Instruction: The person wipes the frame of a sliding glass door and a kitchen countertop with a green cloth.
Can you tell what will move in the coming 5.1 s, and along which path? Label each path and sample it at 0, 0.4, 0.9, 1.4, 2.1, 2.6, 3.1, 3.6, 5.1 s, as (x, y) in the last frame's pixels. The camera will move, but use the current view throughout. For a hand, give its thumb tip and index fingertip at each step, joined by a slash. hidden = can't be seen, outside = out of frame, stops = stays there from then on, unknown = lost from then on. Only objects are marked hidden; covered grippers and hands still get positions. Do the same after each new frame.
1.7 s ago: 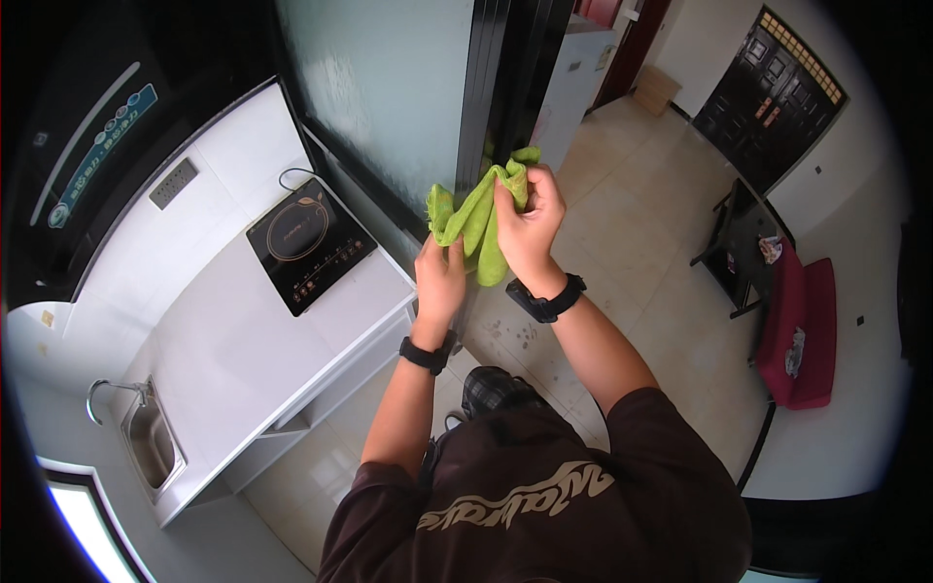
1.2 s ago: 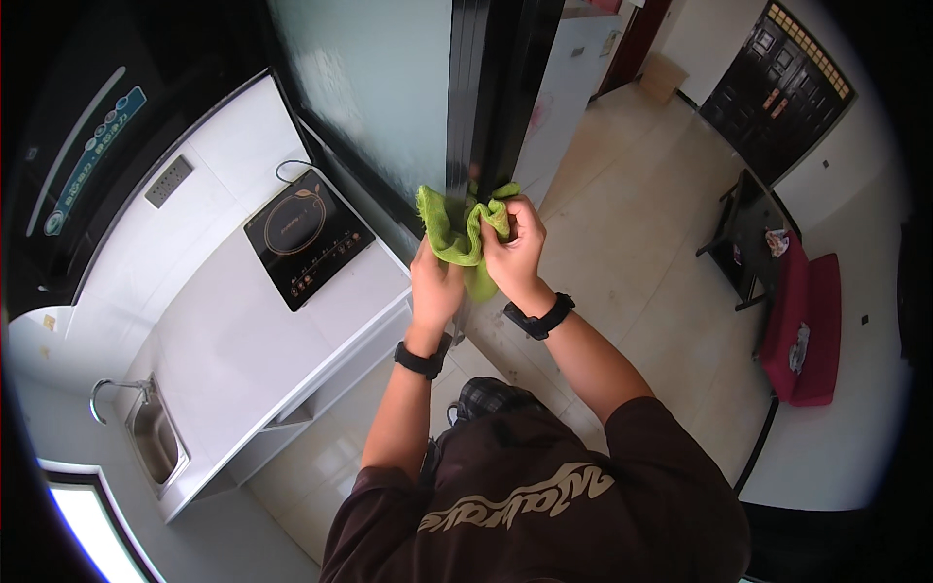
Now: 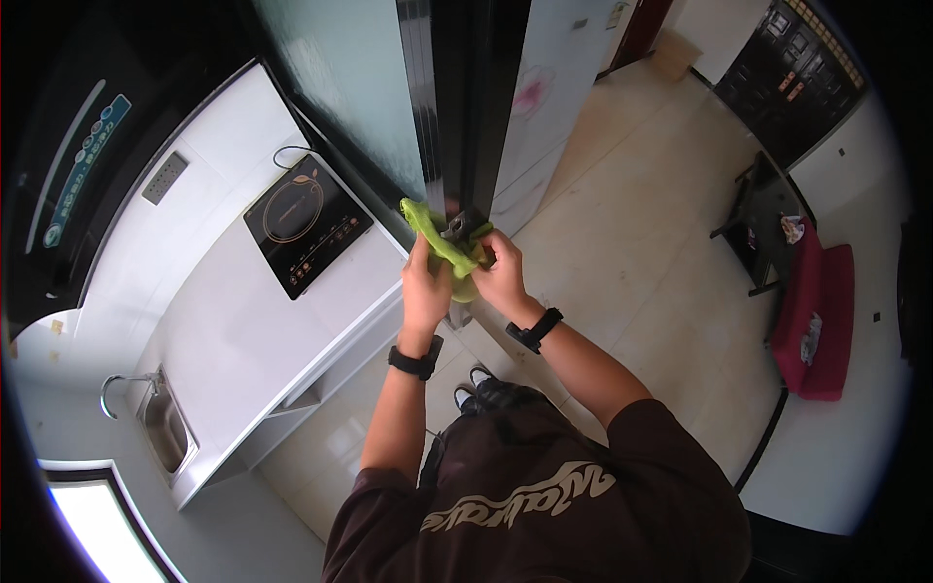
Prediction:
green cloth: (449, 254) (443, 268) (428, 254) (419, 212) (438, 246) (450, 271) (401, 287) (355, 313) (455, 237)
left hand: (443, 259)/(431, 223) (442, 272)/(428, 236) (420, 267)/(416, 246) (419, 216)/(415, 182) (437, 254)/(433, 234) (442, 274)/(434, 244) (382, 277)/(364, 256) (322, 311)/(300, 297) (404, 243)/(395, 229)
right hand: (466, 252)/(476, 241) (466, 264)/(470, 255) (467, 236)/(468, 217) (471, 225)/(465, 193) (472, 228)/(475, 207) (476, 254)/(480, 241) (431, 280)/(445, 266) (388, 296)/(386, 284) (481, 189)/(504, 146)

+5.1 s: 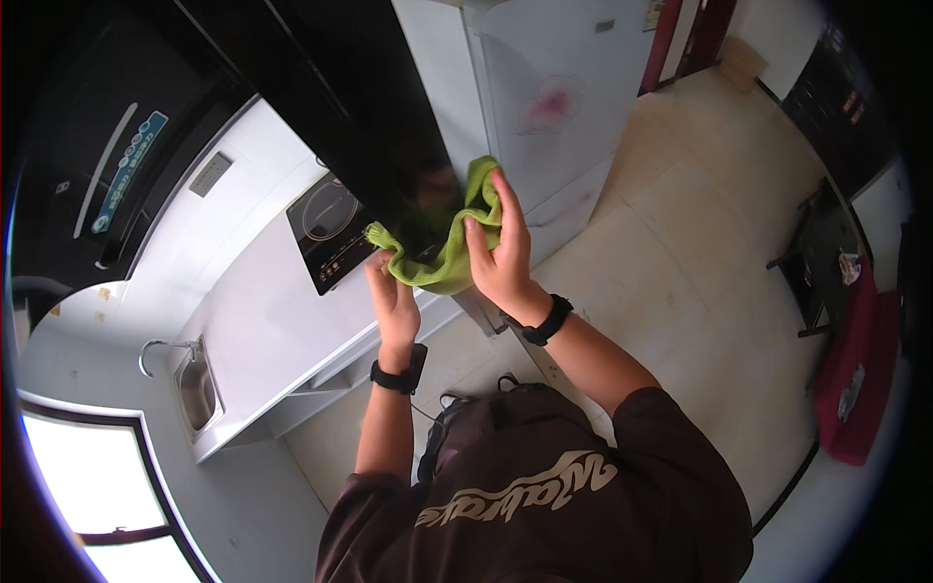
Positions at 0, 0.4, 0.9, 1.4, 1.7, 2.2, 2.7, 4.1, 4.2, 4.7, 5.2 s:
green cloth: (445, 262) (464, 249) (468, 274) (453, 279) (450, 275) (447, 278) (455, 293) (443, 288) (444, 293) (463, 298) (403, 330)
left hand: (402, 262)/(393, 248) (418, 268)/(409, 252) (431, 279)/(426, 259) (424, 258)/(418, 239) (423, 243)/(419, 225) (430, 239)/(427, 225) (437, 274)/(437, 260) (409, 262)/(397, 245) (411, 263)/(397, 244) (427, 272)/(424, 253) (376, 324)/(366, 323)
right hand: (470, 216)/(494, 172) (485, 205)/(539, 159) (485, 238)/(504, 197) (488, 251)/(501, 219) (480, 266)/(499, 222) (485, 267)/(506, 231) (489, 271)/(506, 239) (478, 235)/(480, 214) (474, 237)/(472, 215) (486, 250)/(484, 241) (435, 317)/(435, 308)

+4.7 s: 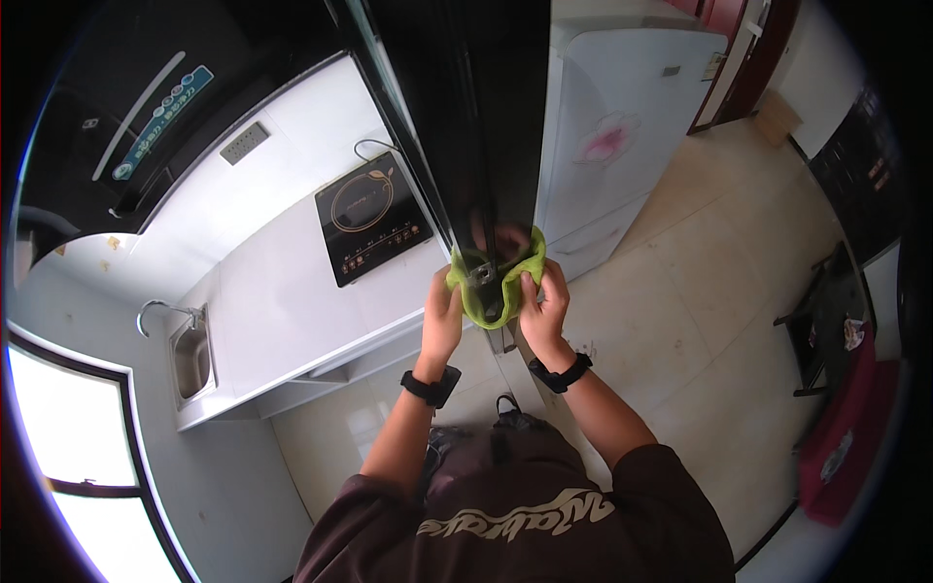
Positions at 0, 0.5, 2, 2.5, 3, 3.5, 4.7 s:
green cloth: (493, 313) (424, 336) (367, 321) (366, 321) (403, 308) (405, 306) (323, 347)
left hand: (460, 282)/(459, 262) (395, 325)/(385, 322) (357, 347)/(345, 326) (360, 348)/(343, 323) (395, 336)/(385, 310) (392, 335)/(384, 310) (317, 363)/(307, 343)
right hand: (524, 270)/(524, 260) (461, 328)/(463, 320) (398, 315)/(396, 291) (378, 330)/(377, 298) (417, 316)/(419, 281) (418, 317)/(420, 279) (331, 351)/(330, 315)

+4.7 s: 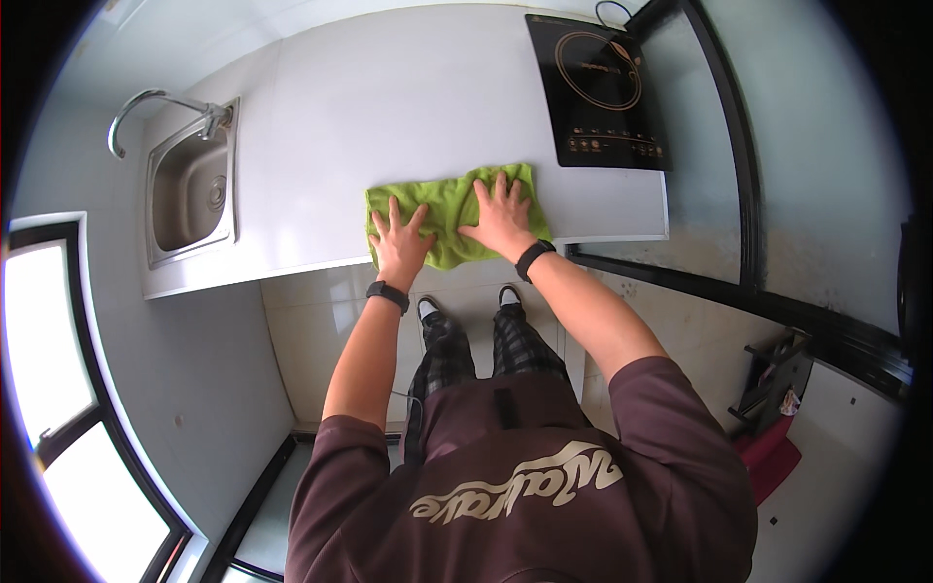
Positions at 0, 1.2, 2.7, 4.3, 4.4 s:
green cloth: (452, 216) (407, 218) (400, 220) (381, 225) (381, 226)
left hand: (432, 235)/(423, 201) (396, 236)/(383, 202) (384, 243)/(370, 206) (359, 230)/(352, 238) (357, 229)/(351, 238)
right hand: (465, 227)/(480, 177) (422, 239)/(421, 185) (410, 238)/(424, 188) (407, 211)/(419, 225) (407, 212)/(418, 225)

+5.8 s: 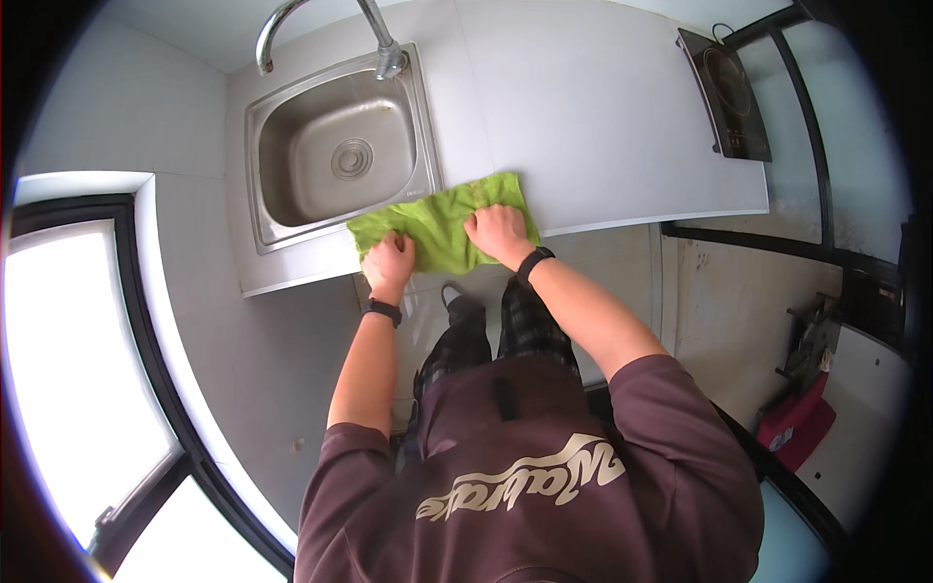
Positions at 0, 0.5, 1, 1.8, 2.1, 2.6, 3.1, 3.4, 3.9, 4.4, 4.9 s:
green cloth: (442, 224) (425, 229) (418, 232) (353, 247) (325, 255) (305, 262) (342, 257) (375, 250) (420, 239) (466, 228) (523, 214)
left hand: (408, 233)/(400, 244) (393, 235)/(386, 249) (394, 235)/(388, 248) (328, 251)/(323, 261) (302, 257)/(299, 267) (286, 258)/(271, 254) (324, 254)/(310, 245) (354, 249)/(341, 237) unknown
right hand: (471, 214)/(484, 225) (447, 223)/(460, 233) (436, 228)/(450, 236) (373, 238)/(389, 246) (341, 248)/(357, 255) (318, 256)/(335, 260) (351, 259)/(366, 264) (386, 252)/(402, 257) (434, 240)/(448, 247) (492, 222)/(504, 234) (552, 207)/(562, 219)

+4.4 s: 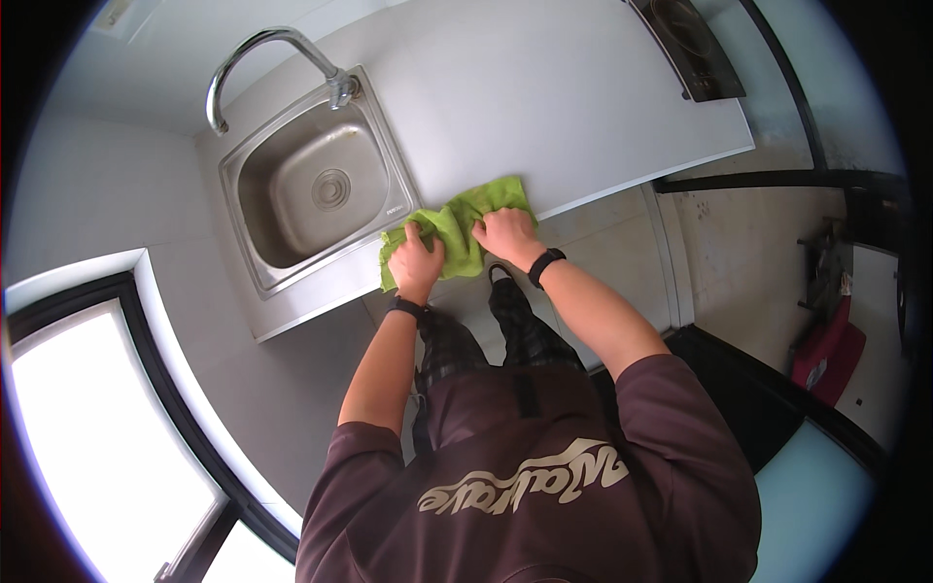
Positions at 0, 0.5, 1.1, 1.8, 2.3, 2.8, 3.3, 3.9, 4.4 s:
green cloth: (455, 230) (507, 204) (512, 194) (513, 196) (533, 193) (521, 208) (341, 311) (283, 488) (291, 496)
left hand: (436, 234)/(415, 222) (485, 214)/(467, 197) (445, 206)/(419, 193) (453, 206)/(438, 202) (475, 206)/(467, 200) (463, 228)/(455, 230) (321, 374)/(319, 381) (301, 522)/(301, 531) (309, 514)/(297, 517)
right hand: (478, 219)/(493, 228) (535, 191)/(548, 201) (572, 156)/(577, 167) (574, 158)/(578, 147) (585, 162)/(589, 153) (567, 174)/(574, 165) (360, 233)/(364, 218) (236, 441)/(227, 434) (254, 466)/(246, 463)

